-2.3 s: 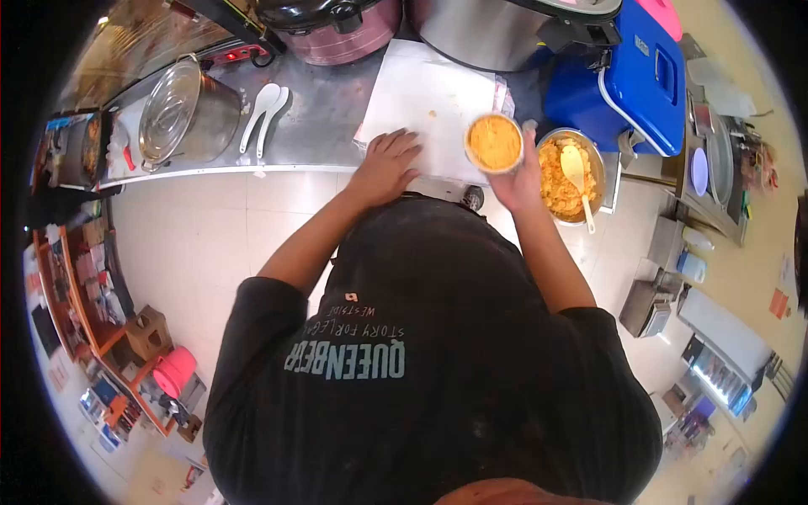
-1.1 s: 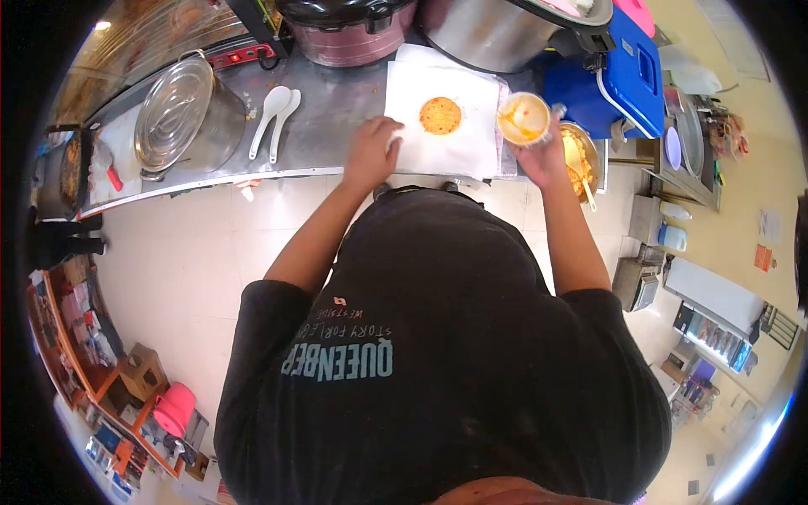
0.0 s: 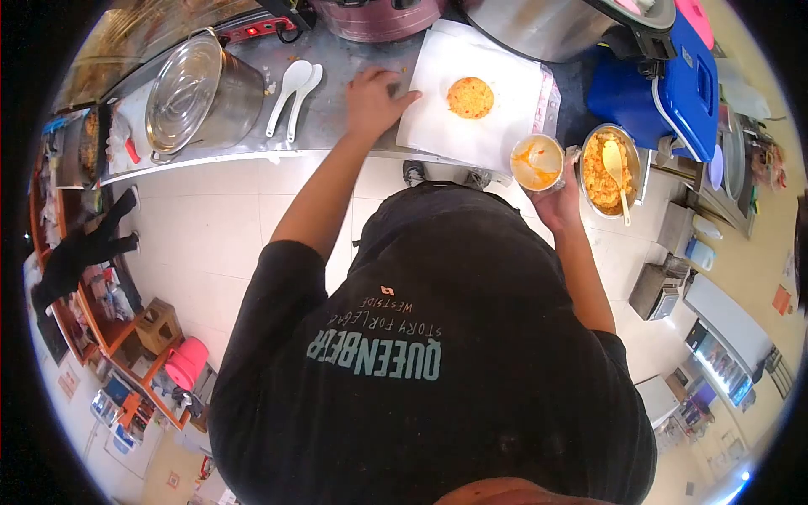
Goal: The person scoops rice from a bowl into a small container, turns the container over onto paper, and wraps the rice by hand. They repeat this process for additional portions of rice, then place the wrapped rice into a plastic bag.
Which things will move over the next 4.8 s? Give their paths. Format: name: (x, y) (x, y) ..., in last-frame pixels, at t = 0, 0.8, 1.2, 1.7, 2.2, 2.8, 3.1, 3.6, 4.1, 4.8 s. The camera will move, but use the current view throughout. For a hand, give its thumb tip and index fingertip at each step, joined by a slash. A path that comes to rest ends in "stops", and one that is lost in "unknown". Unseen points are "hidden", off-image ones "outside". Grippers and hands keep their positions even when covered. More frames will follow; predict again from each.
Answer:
small round rice mould cup: (537, 163) (497, 123) (471, 107) (519, 123) (500, 155) (568, 142) (576, 141) (576, 142) (580, 143) (632, 148)
cream plastic rice paddle: (616, 172) (616, 172) (616, 172) (616, 172) (616, 172) (618, 173) (627, 161) (613, 162) (602, 180) (641, 170)
left hand: (408, 87)/(398, 76) (171, 219)/(179, 210) (368, 257)/(367, 260) (358, 261)/(356, 250) (470, 110)/(518, 130) (551, 120)/(569, 123) (561, 123)/(577, 124) (559, 122)/(576, 122) (566, 124)/(582, 124) (629, 119)/(633, 128)
right hand: (572, 158)/(541, 146) (530, 104)/(492, 101) (503, 81)/(462, 86) (557, 110)/(516, 100) (549, 155)/(544, 149) (638, 209)/(640, 203) (651, 191)/(650, 185) (635, 196)/(632, 192) (622, 198)/(618, 203) (666, 204)/(660, 189)

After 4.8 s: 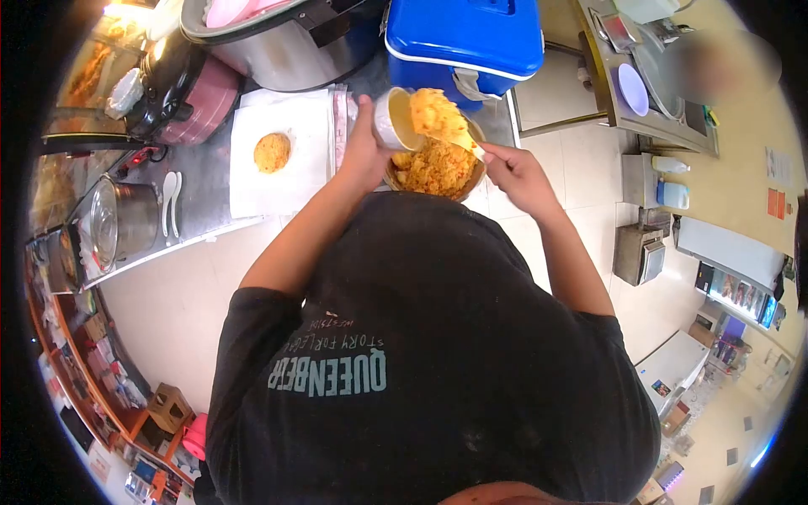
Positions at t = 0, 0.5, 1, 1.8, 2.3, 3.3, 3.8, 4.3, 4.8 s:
small round rice mould cup: (398, 120) (350, 137) (349, 143) (358, 137) (355, 123) (372, 128) (349, 126) stops
cream plastic rice paddle: (456, 134) (459, 173) (451, 127) (413, 167) (443, 131) (399, 110) (461, 118) (414, 163) (424, 164)
left hand: (362, 96)/(397, 97) (312, 127)/(353, 115) (310, 134)/(349, 121) (319, 130)/(357, 117) (314, 117)/(346, 99) (328, 105)/(376, 92) (310, 119)/(342, 104) (314, 121)/(345, 108) (308, 127)/(340, 111)
right hand: (487, 158)/(477, 143) (493, 172)/(492, 169) (473, 130)/(476, 133) (420, 166)/(434, 175) (474, 148)/(459, 144) (444, 112)/(440, 120) (485, 127)/(488, 132) (440, 177)/(445, 175) (455, 164)/(464, 181)

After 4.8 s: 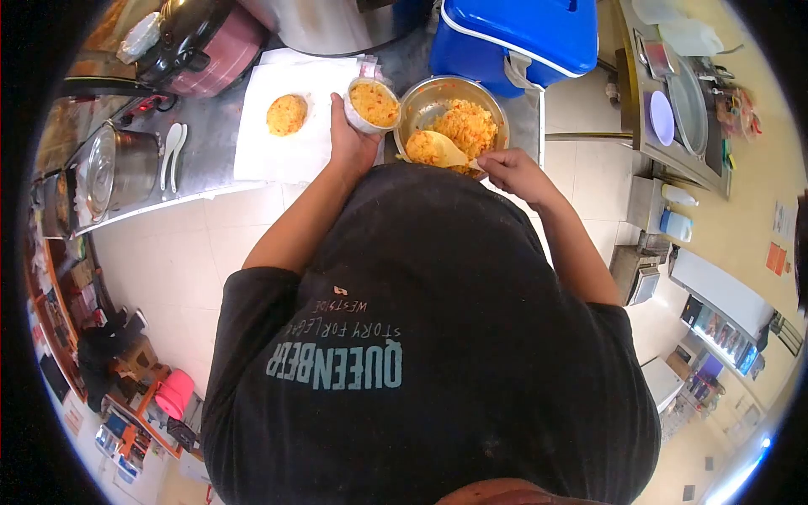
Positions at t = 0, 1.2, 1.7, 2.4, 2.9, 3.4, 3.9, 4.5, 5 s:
small round rice mould cup: (372, 106) (408, 99) (382, 91) (212, 156) (179, 145) stops
cream plastic rice paddle: (447, 154) (427, 108) (398, 96) (460, 128) stops
white wrapping paper sheet: (290, 121) (290, 121) (290, 121) (290, 121) (290, 121) (290, 121) (290, 121) (282, 117) (274, 111)
moulded orange rice portion: hidden hidden hidden (212, 156) (180, 144) stops
left hand: (331, 95)/(367, 83) (362, 72)/(417, 67) (326, 85)/(369, 69) (178, 174)/(191, 158) (154, 162)/(148, 155) (245, 178)/(247, 172) (263, 168)/(262, 162) (258, 155)/(259, 148) (247, 150)/(248, 143)
right hand: (480, 160)/(486, 179) (474, 120)/(472, 134) (443, 105)/(454, 124) (467, 153)/(481, 131) (310, 176)/(304, 160) (321, 129)/(322, 116) (282, 123)/(281, 111) (331, 140)/(336, 130) (319, 126)/(325, 126)

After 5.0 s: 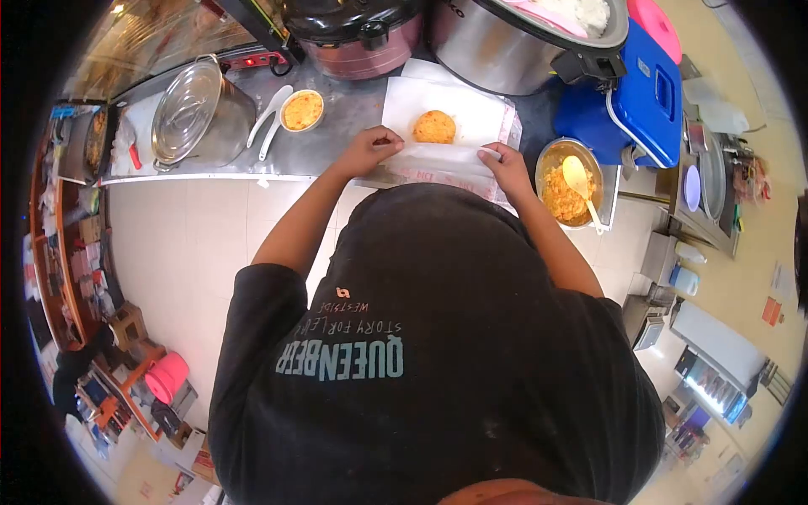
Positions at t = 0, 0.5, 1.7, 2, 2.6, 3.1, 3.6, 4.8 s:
white wrapping paper sheet: (439, 124) (440, 134) (439, 155) stops
moulded orange rice portion: (434, 129) (434, 126) (435, 160) (439, 151) hidden hidden hidden hidden
left hand: (401, 150)/(399, 144) (397, 144)/(395, 141) (391, 167)/(394, 165) (393, 139)/(385, 152) (404, 125)/(407, 113) (408, 133)/(406, 123) (416, 125)/(432, 105) (442, 154)/(451, 131)
right hand: (479, 153)/(479, 153) (483, 154)/(482, 151) (496, 183)/(498, 181) (487, 158)/(495, 168) (485, 133)/(488, 123) (486, 144)/(492, 141) (488, 151)/(491, 151) (498, 153)/(498, 152)

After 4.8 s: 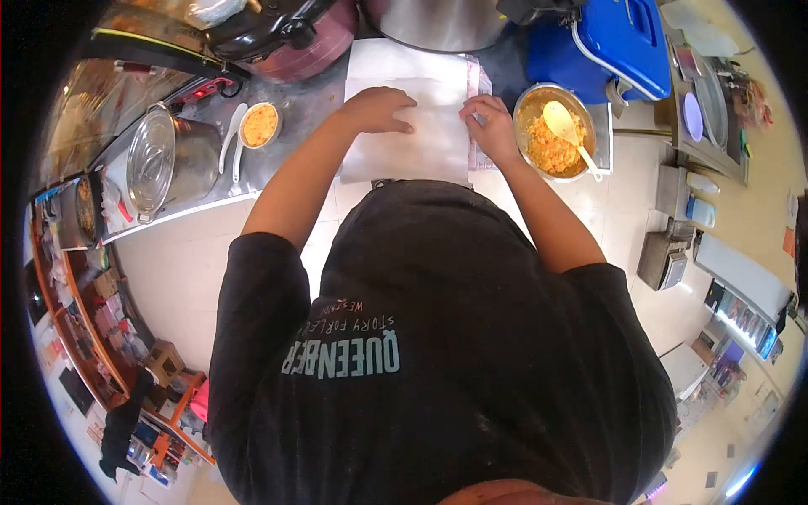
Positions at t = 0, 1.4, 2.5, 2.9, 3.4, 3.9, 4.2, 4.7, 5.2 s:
white wrapping paper sheet: (408, 131) (404, 146) (401, 125) (400, 129) (399, 130) (384, 123) (358, 170) (296, 157) (294, 158)
left hand: (407, 130)/(412, 104) (395, 173)/(405, 141) (377, 120)/(382, 109) (375, 141)/(377, 135) (382, 138)/(387, 115) (384, 146)/(362, 94) (351, 181)/(354, 143) (305, 178)/(289, 146) (283, 129)/(245, 108)
right hand: (465, 116)/(465, 114) (428, 164)/(420, 146) (426, 122)/(422, 111) (428, 143)/(423, 131) (428, 154)/(422, 131) (394, 108)/(374, 107) (345, 148)/(337, 157) (411, 133)/(406, 129) (421, 162)/(425, 129)

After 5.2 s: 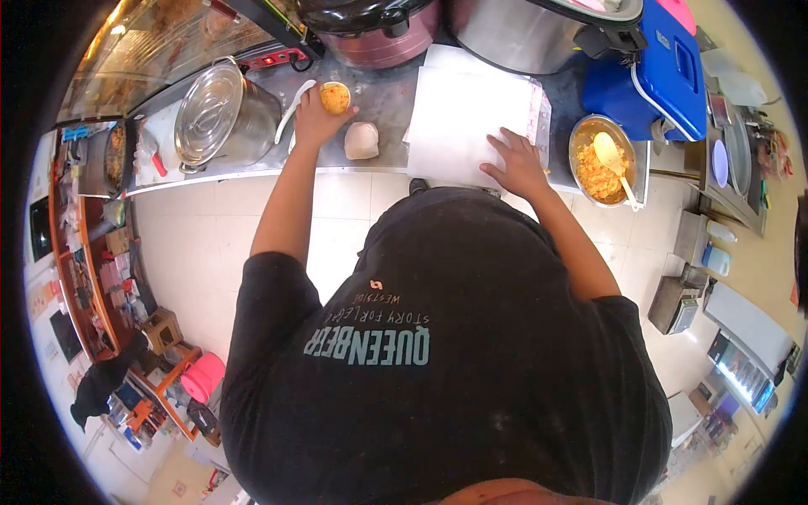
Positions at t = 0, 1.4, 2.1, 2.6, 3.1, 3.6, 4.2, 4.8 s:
small round rice mould cup: (333, 98) (468, 119) (562, 92) stops
white wrapping paper sheet: (470, 126) (470, 126) (467, 125) (473, 121) (474, 120) (475, 120) (474, 129) (470, 145)
moulded orange rice portion: (333, 97) (463, 130) (463, 130) (463, 130) (463, 130) (463, 130) (463, 130) (465, 139)
left hand: (354, 112)/(318, 83) (423, 176)/(429, 167) (430, 172)/(432, 153) (429, 163)/(431, 151) (434, 152)/(432, 141) (428, 128)/(424, 129) (424, 146)/(422, 148) (428, 125)/(418, 124)
right hand: (484, 168)/(492, 138) (462, 121)/(477, 103) (485, 186)/(483, 157) (501, 158)/(503, 158) (507, 156)/(509, 153) (505, 155)/(510, 143) (522, 152)/(523, 163) (518, 144)/(526, 141)

